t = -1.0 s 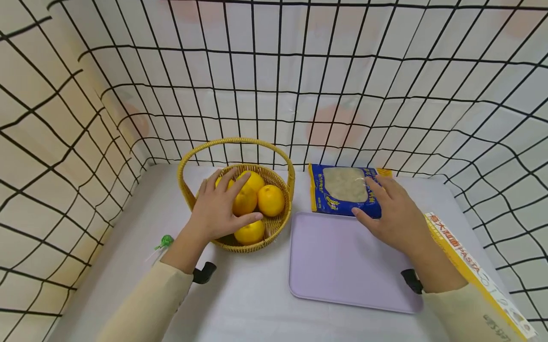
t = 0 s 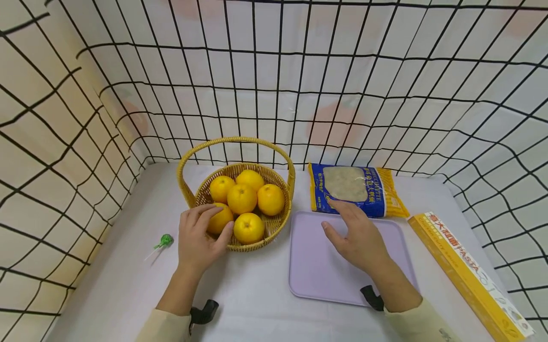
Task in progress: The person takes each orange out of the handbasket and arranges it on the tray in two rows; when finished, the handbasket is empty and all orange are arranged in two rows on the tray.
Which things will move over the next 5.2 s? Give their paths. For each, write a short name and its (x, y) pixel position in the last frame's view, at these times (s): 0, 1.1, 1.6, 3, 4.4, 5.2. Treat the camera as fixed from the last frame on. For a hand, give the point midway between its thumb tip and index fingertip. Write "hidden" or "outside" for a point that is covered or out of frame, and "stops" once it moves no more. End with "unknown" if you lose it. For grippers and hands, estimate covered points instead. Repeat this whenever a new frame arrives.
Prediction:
left hand: (230, 217) (214, 209) (210, 207) (214, 212) stops
right hand: (329, 213) (283, 212) (276, 210) (244, 193) stops

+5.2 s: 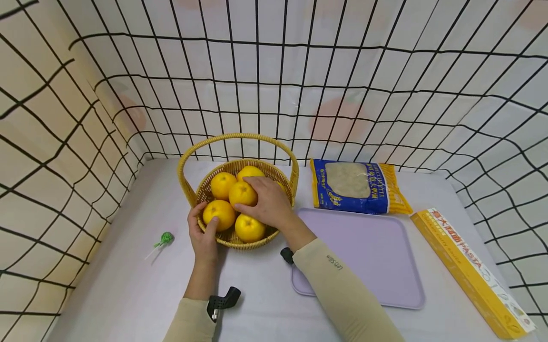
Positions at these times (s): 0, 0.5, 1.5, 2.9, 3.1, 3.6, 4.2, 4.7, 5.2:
orange: (243, 195) (243, 194) (249, 195) (289, 202) (297, 201) (314, 201) (312, 205) (309, 210) (308, 211)
right hand: (244, 191) (243, 191) (251, 193) (290, 201) (298, 199) (315, 195) (314, 199) (308, 203) (306, 204)

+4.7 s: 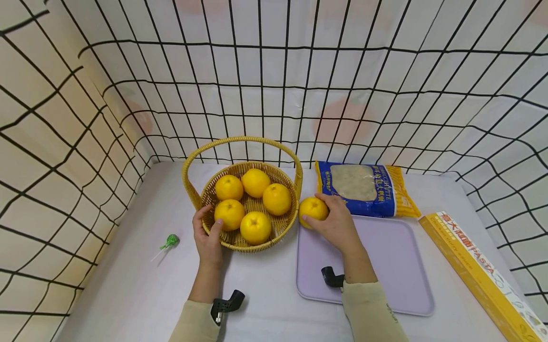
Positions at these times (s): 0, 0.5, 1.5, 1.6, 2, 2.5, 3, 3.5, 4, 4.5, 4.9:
right hand: (313, 206) (311, 207) (313, 207) (314, 207) (317, 206) (305, 208) (266, 224) (254, 224) stops

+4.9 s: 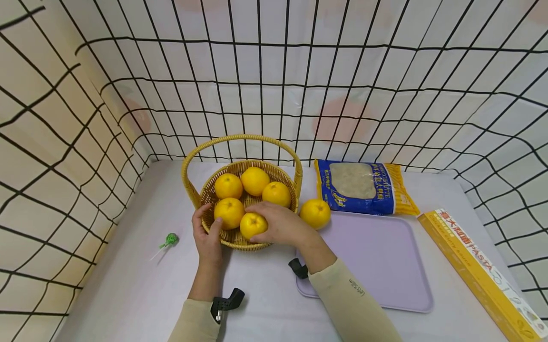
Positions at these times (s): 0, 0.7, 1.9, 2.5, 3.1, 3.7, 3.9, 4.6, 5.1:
orange: (253, 226) (261, 219) (283, 218) (305, 215) (329, 213) (349, 212) (357, 212) (362, 218) (365, 219)
right hand: (253, 224) (260, 218) (286, 216) (306, 214) (330, 211) (352, 209) (360, 207) (364, 210) (366, 211)

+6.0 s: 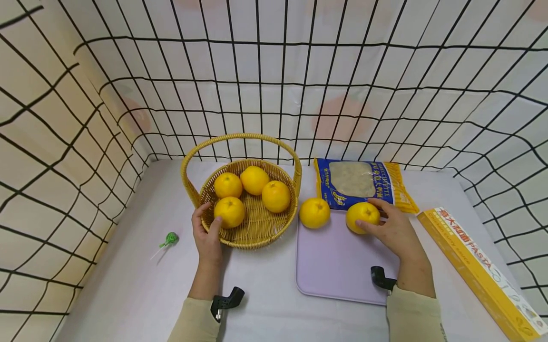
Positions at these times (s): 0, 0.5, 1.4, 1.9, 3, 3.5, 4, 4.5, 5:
right hand: (364, 209) (362, 211) (364, 211) (368, 202) (288, 225) (255, 220) (235, 208) stops

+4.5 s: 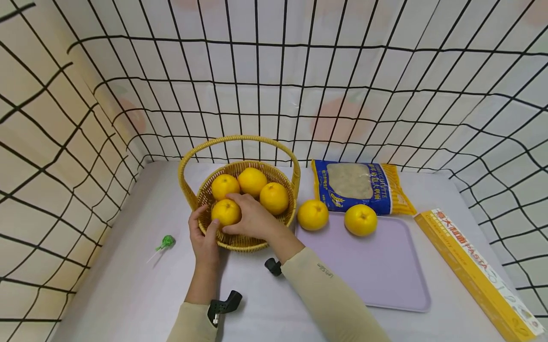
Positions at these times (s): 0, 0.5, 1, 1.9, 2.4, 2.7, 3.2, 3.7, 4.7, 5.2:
orange: (226, 214) (226, 214) (226, 214) (235, 209) (245, 208) (253, 209) (269, 212) (291, 211) (355, 204) (391, 206)
right hand: (230, 211) (230, 211) (230, 212) (237, 207) (248, 207) (256, 208) (271, 210) (292, 211) (358, 201) (395, 200)

